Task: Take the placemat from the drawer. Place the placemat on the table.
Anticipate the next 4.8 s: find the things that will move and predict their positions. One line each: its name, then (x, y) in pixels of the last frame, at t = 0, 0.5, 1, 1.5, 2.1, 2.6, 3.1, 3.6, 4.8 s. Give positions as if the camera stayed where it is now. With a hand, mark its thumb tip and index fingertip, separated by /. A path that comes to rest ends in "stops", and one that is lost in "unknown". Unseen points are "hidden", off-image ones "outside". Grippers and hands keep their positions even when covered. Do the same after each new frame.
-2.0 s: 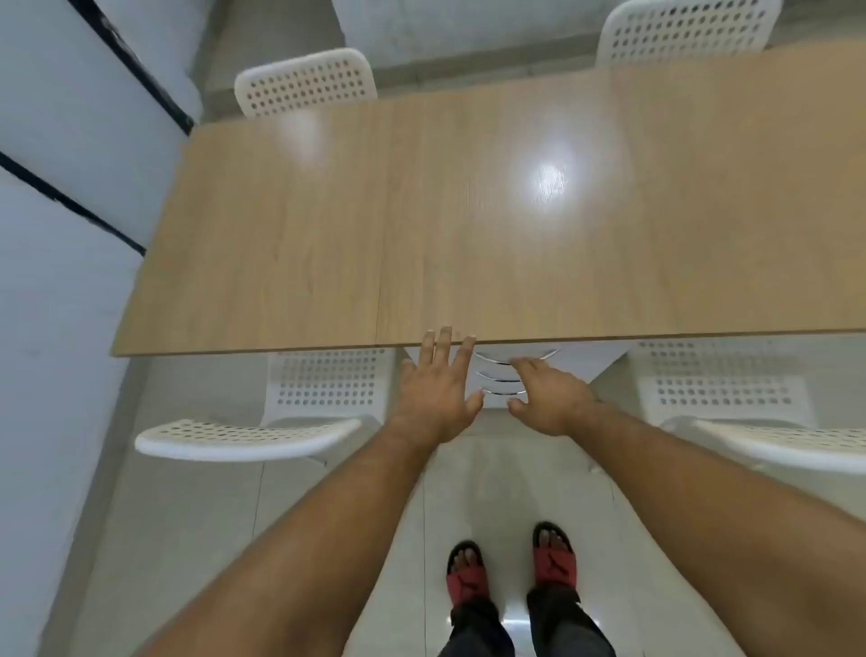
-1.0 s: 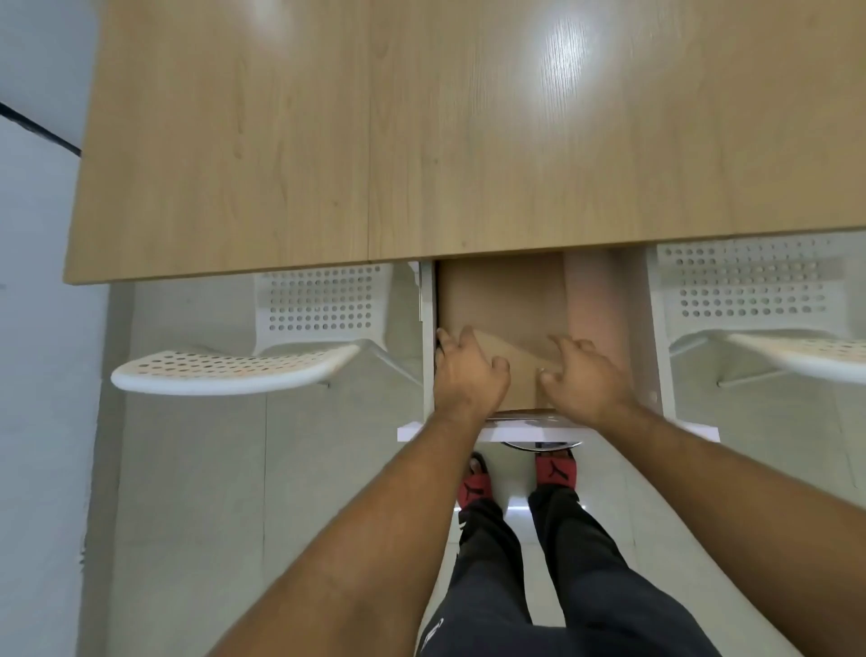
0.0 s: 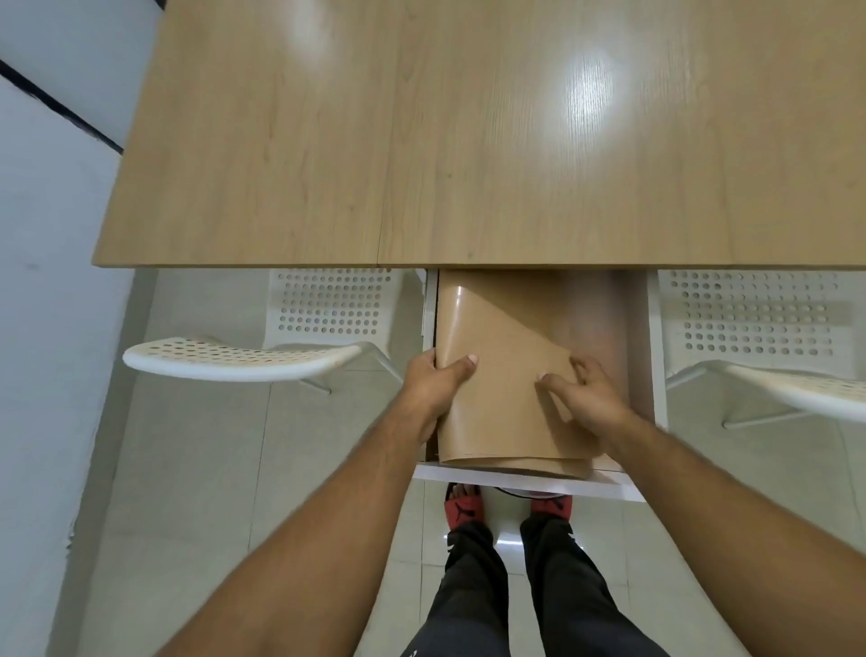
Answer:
stack of tan placemats: (514, 373) (497, 381) (606, 222) (634, 167) (567, 143) (572, 122) (569, 131) (565, 131) (551, 132)
tan placemat: hidden hidden hidden hidden hidden (598, 82) (597, 93) (592, 94) (597, 112)
left hand: (476, 360)/(464, 357) (452, 394)/(439, 380) (536, 274)/(495, 205) (528, 136)/(542, 127) (499, 112)/(456, 115) (636, 198)/(610, 166) (618, 202)/(610, 172) (613, 197)/(606, 177) (607, 169)/(601, 174)
right hand: (543, 370)/(568, 355) (551, 378)/(542, 364) (673, 203)/(668, 190) (680, 150)/(687, 140) (647, 170)/(654, 151) (640, 173)/(621, 167) (631, 187)/(621, 168) (627, 187)/(620, 162) (629, 204)/(617, 205)

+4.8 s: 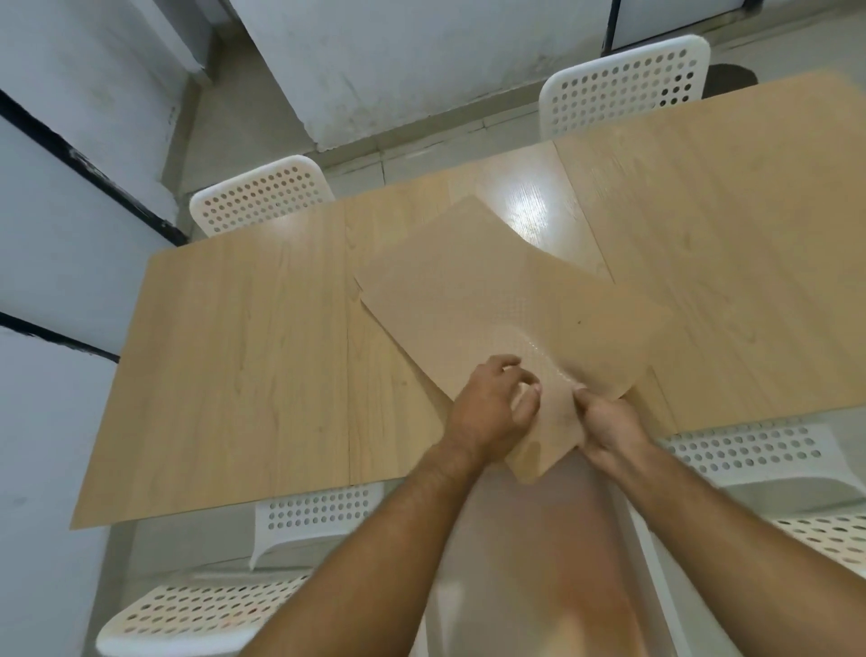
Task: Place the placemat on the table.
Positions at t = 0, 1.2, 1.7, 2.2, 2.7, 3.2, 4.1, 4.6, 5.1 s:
tan placemat: (514, 325) (645, 332) outside outside outside outside outside stops
left hand: (534, 386)/(532, 381) (449, 272)/(434, 290) (738, 340)/(757, 332) (791, 298)/(766, 284) (732, 292)/(707, 287) (763, 308)/(695, 273) (810, 340)/(716, 294) (823, 340)/(730, 290) (816, 343)/(725, 293)
right hand: (568, 392)/(558, 390) (837, 324)/(843, 329) outside outside outside outside outside outside outside

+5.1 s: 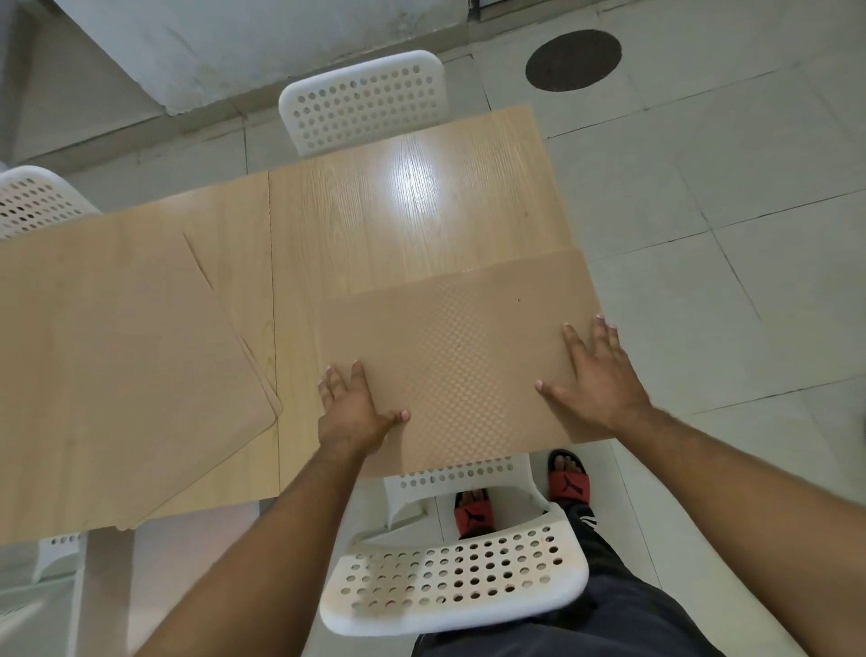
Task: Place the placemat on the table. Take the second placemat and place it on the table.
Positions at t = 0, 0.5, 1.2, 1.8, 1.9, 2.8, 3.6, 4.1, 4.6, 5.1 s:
left hand: (406, 409)/(349, 358) (405, 408)/(348, 356) (529, 354)/(519, 327) (539, 373)/(532, 346) (537, 389)/(524, 351) (413, 383)/(378, 352) (417, 354)/(394, 320) (420, 348)/(386, 313) (346, 412)/(304, 383) (144, 538)/(121, 521)
right hand: (538, 378)/(572, 320) (536, 373)/(569, 318) (526, 297)/(541, 261) (557, 385)/(561, 344) (556, 388)/(562, 346) (405, 342)/(411, 300) (421, 331)/(422, 292) (539, 286)/(557, 242) (373, 398)/(364, 339) (177, 522)/(176, 466)

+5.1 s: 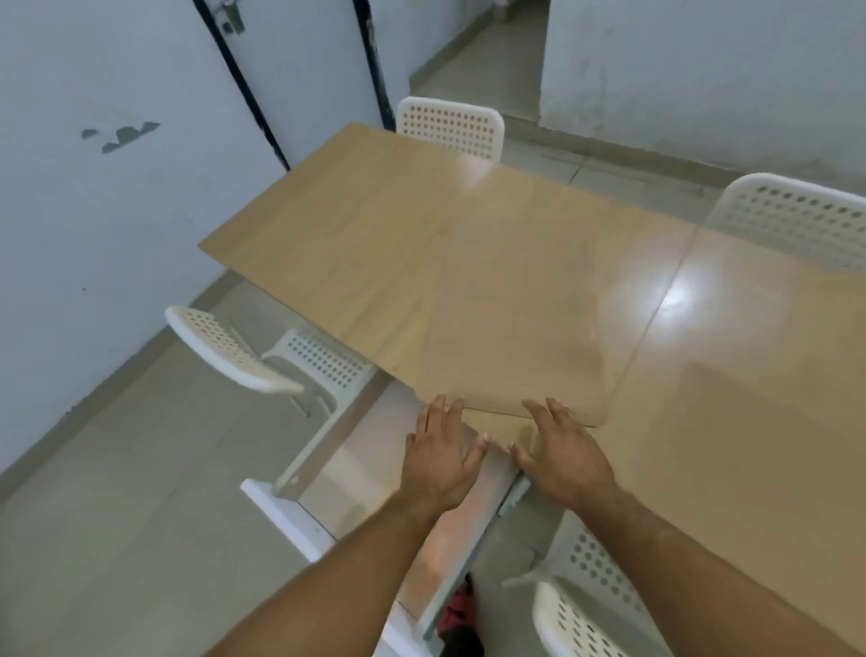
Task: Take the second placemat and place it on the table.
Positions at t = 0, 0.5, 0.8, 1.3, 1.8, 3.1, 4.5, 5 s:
tan placemat: hidden (514, 313) (517, 309) (519, 309) (534, 311) (450, 351) (58, 355) (113, 242)
left hand: (485, 433)/(458, 399) (421, 410)/(421, 390) (422, 389)/(432, 388) (428, 380)/(425, 378) (458, 395)/(468, 397) (327, 303)/(292, 311) outside outside
right hand: (513, 443)/(528, 397) (429, 402)/(448, 377) (433, 388)/(442, 382) (444, 389)/(447, 387) (487, 405)/(492, 423) (539, 397)/(532, 389) (159, 321)/(175, 308) (195, 225)/(202, 219)

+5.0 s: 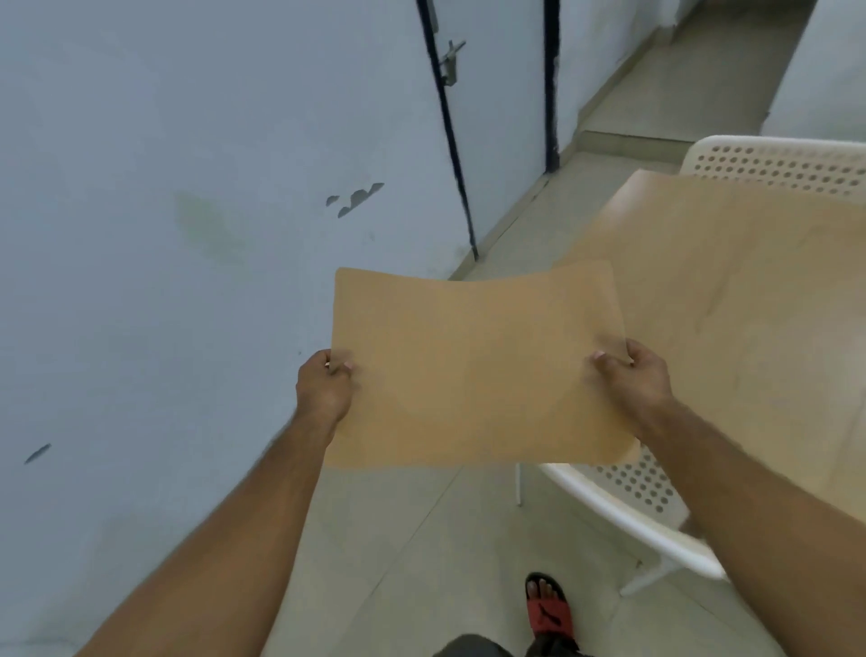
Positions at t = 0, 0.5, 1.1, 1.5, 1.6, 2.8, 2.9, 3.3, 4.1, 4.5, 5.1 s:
tan placemat: (476, 368) (592, 321) (624, 328) (631, 337) stops
left hand: (346, 360)/(348, 353) (496, 265)/(499, 262) (530, 277)/(534, 277) (546, 300)/(535, 276) (546, 302)/(535, 281) (550, 314)/(539, 288) (550, 313)/(539, 287) (550, 312)/(539, 286) (636, 331)/(643, 305) (656, 352)/(660, 333) (567, 321)/(565, 291)
right hand: (598, 350)/(598, 338) (709, 346)/(720, 347) (751, 342)/(776, 349) (705, 375)/(755, 363) (690, 372)/(732, 359) (682, 366)/(733, 358) (681, 365)/(732, 357) (683, 364)/(732, 356) (701, 321)/(741, 309) (681, 351)/(718, 338) (657, 368)/(694, 350)

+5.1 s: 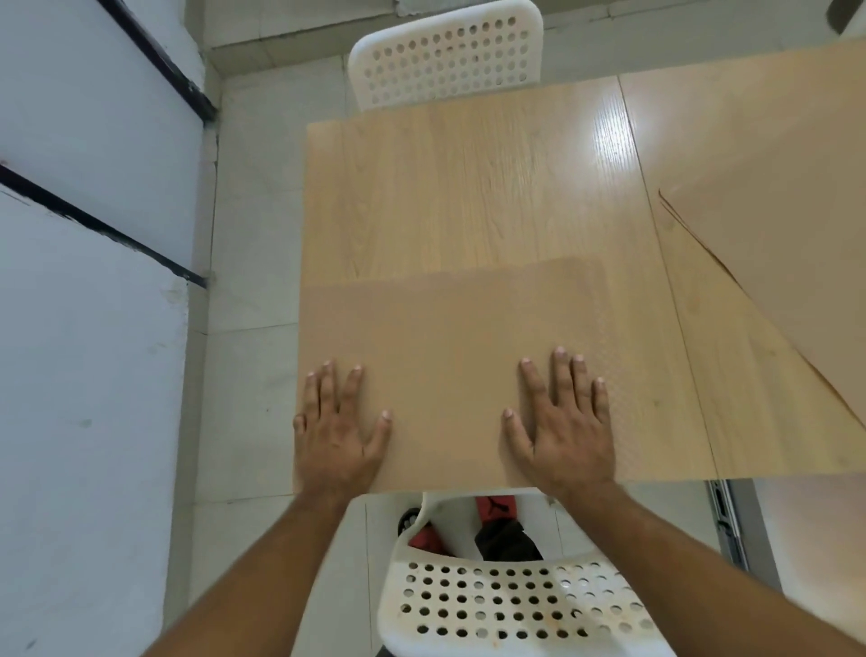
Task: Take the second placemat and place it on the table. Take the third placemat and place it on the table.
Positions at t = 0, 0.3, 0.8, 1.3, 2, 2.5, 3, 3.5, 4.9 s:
left hand: (380, 412)/(349, 365) (377, 417)/(343, 372) (381, 342)/(357, 302) (409, 332)/(405, 297) (510, 369)/(494, 313) (807, 566)/(820, 484) outside outside (820, 240)/(719, 224)
right hand: (512, 411)/(533, 359) (439, 398)/(458, 343) (404, 343)/(422, 296) (422, 342)/(435, 296) (599, 366)/(642, 308) outside outside outside outside

